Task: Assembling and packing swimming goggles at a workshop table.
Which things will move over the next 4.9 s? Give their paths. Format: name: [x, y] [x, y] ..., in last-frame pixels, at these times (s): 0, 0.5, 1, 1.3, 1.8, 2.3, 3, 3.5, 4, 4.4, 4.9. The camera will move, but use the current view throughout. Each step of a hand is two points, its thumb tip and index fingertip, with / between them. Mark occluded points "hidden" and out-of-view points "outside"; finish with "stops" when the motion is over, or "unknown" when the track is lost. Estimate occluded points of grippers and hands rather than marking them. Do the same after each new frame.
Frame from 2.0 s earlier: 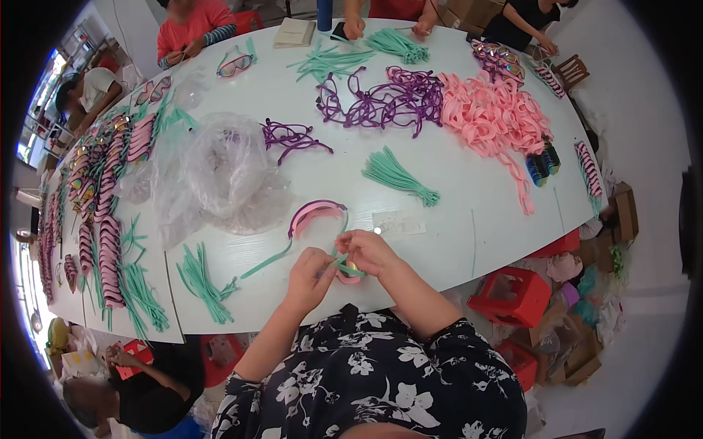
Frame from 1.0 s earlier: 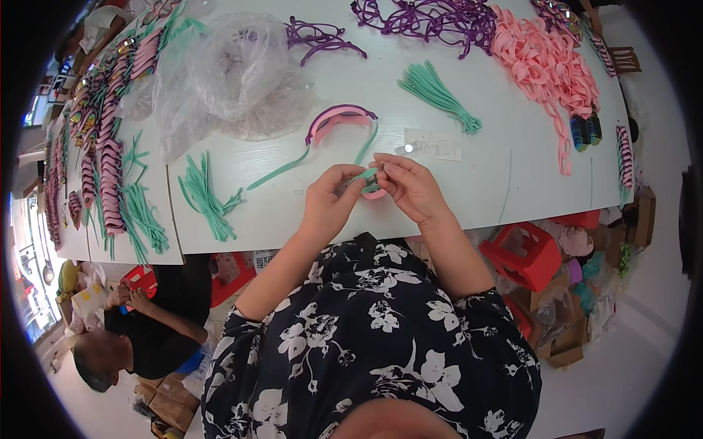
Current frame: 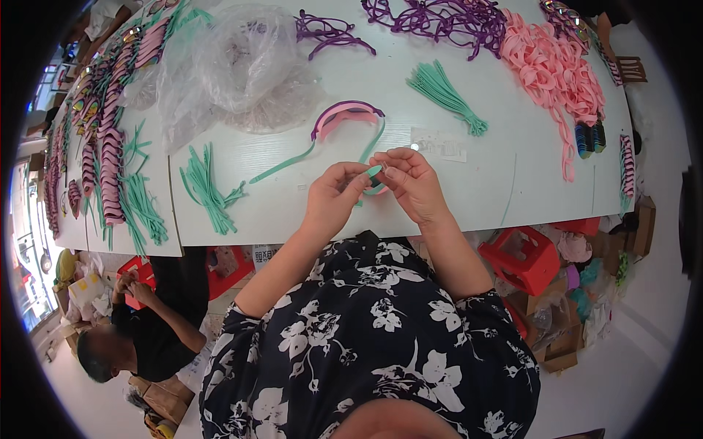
pink swimming goggles with green strap: [375, 184] [374, 184] [366, 185] [365, 184] [369, 184] [352, 198] [367, 196] [368, 193] [358, 205] stops
left hand: [365, 178]/[366, 172] [369, 178]/[370, 169] [376, 190]/[372, 174] [375, 183]/[371, 170] [365, 170]/[366, 163] [347, 172]/[348, 167] [362, 185]/[361, 171] [362, 187]/[365, 188] [346, 171]/[353, 172] [351, 175]/[355, 175] [353, 176]/[355, 179]
right hand: [392, 170]/[390, 153] [386, 170]/[384, 153] [381, 170]/[381, 183] [385, 165]/[381, 180] [378, 166]/[378, 162] [366, 177]/[366, 177] [369, 172]/[372, 177] [365, 172]/[367, 173] [369, 169]/[371, 178] stops

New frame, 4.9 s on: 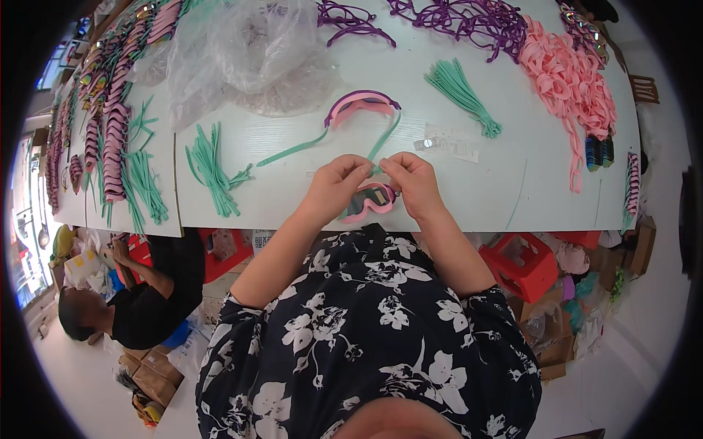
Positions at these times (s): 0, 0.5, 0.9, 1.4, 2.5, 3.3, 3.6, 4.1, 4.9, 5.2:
pink swimming goggles with green strap: [369, 201] [373, 196] [376, 196] [371, 202] [367, 200] [358, 169] [361, 161] [353, 151] stops
clear plastic strap buckle: [427, 143] [427, 143] [427, 143] [427, 143] [427, 143] [427, 143] [427, 143] [422, 138] [387, 151] [372, 144]
left hand: [366, 166]/[367, 169] [367, 180]/[367, 167] [363, 180]/[369, 171] [355, 186]/[356, 181] [367, 187]/[366, 180] [394, 235]/[395, 220] [369, 231]/[372, 223] [288, 155]/[286, 145] [331, 158]/[337, 143] [346, 164]/[352, 147]
right hand: [385, 162]/[387, 170] [388, 162]/[383, 172] [377, 180]/[377, 176] [374, 186]/[375, 180] [384, 174]/[383, 174] [390, 176]/[394, 173] [393, 167]/[400, 159] [433, 146]/[430, 133] [393, 140]/[376, 143] [377, 145]/[374, 138]

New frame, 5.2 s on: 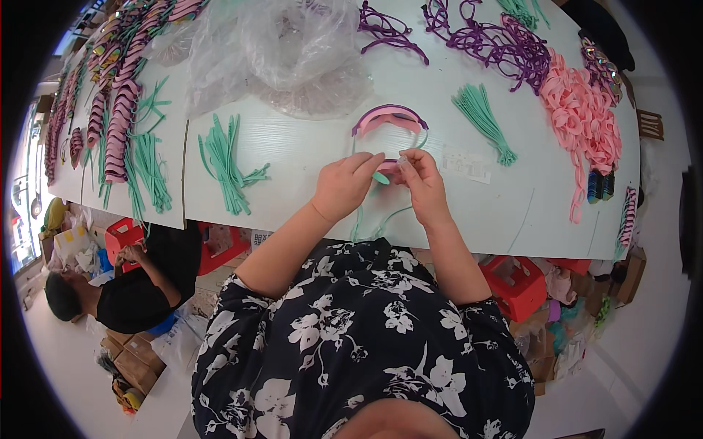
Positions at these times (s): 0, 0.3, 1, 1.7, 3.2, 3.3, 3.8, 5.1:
clear plastic strap buckle: [401, 161] [407, 153] [415, 154] [406, 162] [392, 167] [392, 167] [386, 167] [385, 164]
left hand: [370, 177]/[380, 161] [388, 173]/[395, 158] [376, 157]/[378, 150] [351, 194]/[355, 186] [384, 171]/[387, 171] [383, 169]/[384, 170] [378, 181]/[373, 189] [351, 149]/[357, 154]
right hand: [405, 162]/[401, 154] [415, 149]/[406, 144] [421, 148]/[419, 151] [413, 155]/[413, 157] [399, 161]/[398, 165] [397, 163]/[397, 165] [393, 163]/[396, 161] [384, 167]/[383, 159]

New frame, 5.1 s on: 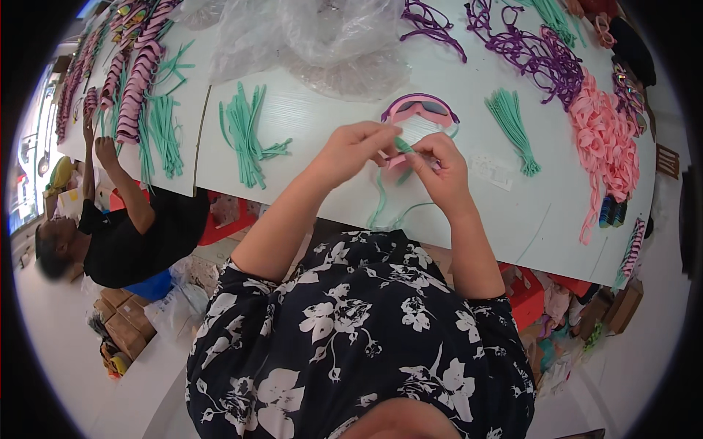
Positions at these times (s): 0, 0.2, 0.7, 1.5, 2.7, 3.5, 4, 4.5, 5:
clear plastic strap buckle: [415, 155] [417, 155] [408, 160] [415, 161] [428, 162] [412, 145] [405, 135] [406, 139] [407, 142]
small clear plastic clip: hidden hidden [350, 161] [397, 142] [403, 133] [420, 129] [416, 135] [415, 139] hidden
left hand: [382, 135]/[387, 141] [332, 133]/[332, 127] [351, 163]/[349, 155] [388, 140]/[390, 135] [402, 128]/[404, 137] [414, 149]/[414, 141] [409, 137]/[404, 132] [408, 141]/[406, 132] [410, 151]/[406, 143]
right hand: [413, 158]/[413, 150] [415, 159]/[415, 150] [406, 164]/[406, 157] [407, 159]/[411, 159] [407, 151]/[417, 141] [428, 138]/[424, 121] [418, 143]/[420, 134] [414, 149]/[415, 139] [426, 146]/[436, 131]

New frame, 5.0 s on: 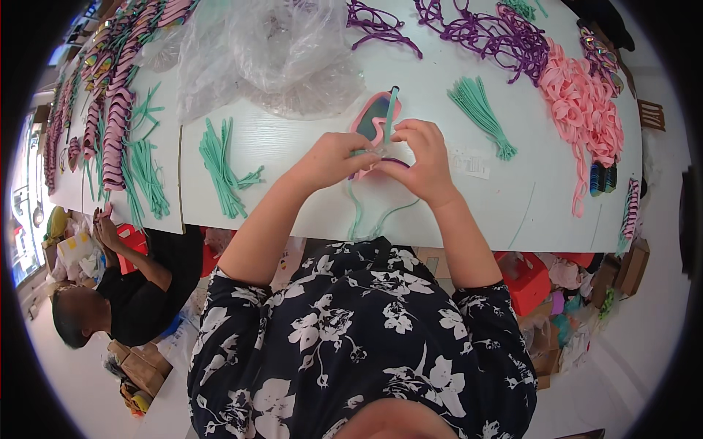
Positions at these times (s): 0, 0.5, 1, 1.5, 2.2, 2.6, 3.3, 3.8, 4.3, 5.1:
pink swimming goggles with green strap: [377, 117] [374, 115] [381, 125] [385, 140] [384, 147] [386, 144] [391, 145] [391, 145] [396, 150] [361, 148]
clear plastic strap buckle: [371, 151] [360, 117] [364, 112] [380, 120] [386, 136] [386, 135] [391, 139] [388, 135] [389, 145] hidden
left hand: [375, 160]/[371, 153] [350, 129]/[352, 121] [365, 123]/[364, 109] [375, 124]/[382, 117] [375, 137]/[384, 124] [380, 139]/[385, 131] [389, 140]/[393, 131] [386, 135]/[390, 127] [385, 144]/[387, 137] [367, 186]/[370, 167]
right hand: [389, 152]/[396, 137] [398, 124]/[391, 118] [428, 108]/[425, 93] [405, 137]/[402, 129] [397, 134]/[392, 133] [395, 133]/[395, 128] [411, 135]/[404, 145] [422, 125]/[404, 130] [408, 131]/[392, 133] [281, 43]/[271, 43]

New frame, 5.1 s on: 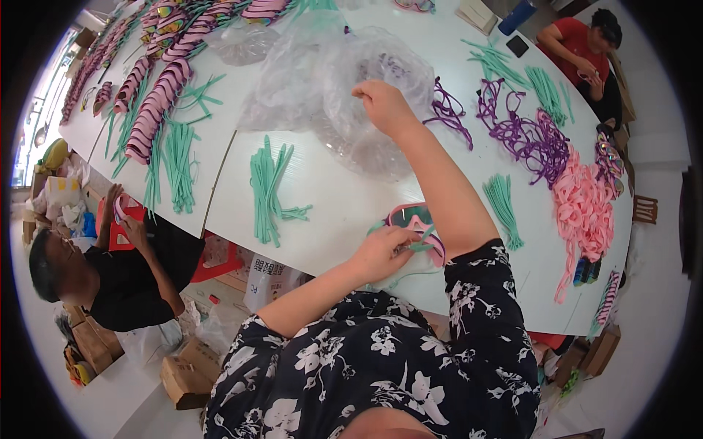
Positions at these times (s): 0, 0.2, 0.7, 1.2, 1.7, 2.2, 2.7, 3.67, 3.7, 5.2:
pink swimming goggles with green strap: [410, 218] [403, 218] [399, 222] [401, 223] [430, 216] [440, 220] [441, 218] [441, 223] [441, 223] [434, 220]
small clear plastic clip: hidden hidden hidden [365, 95] [445, 182] [462, 220] [461, 223] [452, 226] [452, 227] [442, 235]
left hand: [406, 252]/[413, 237] [405, 253]/[410, 242] [402, 255]/[402, 246] [400, 250]/[400, 242] [415, 220]/[419, 205] [441, 231]/[446, 220] [443, 232]/[446, 221] [445, 239]/[449, 224] [445, 239]/[449, 223] [434, 238]/[437, 231]
right hand: [367, 99]/[357, 94] [366, 114]/[364, 108] [362, 115]/[359, 114] [365, 101]/[366, 99] [455, 185]/[447, 174] [469, 227]/[465, 214] [466, 231]/[469, 216] [454, 228]/[450, 233] [454, 229]/[451, 231] [448, 236]/[446, 231]

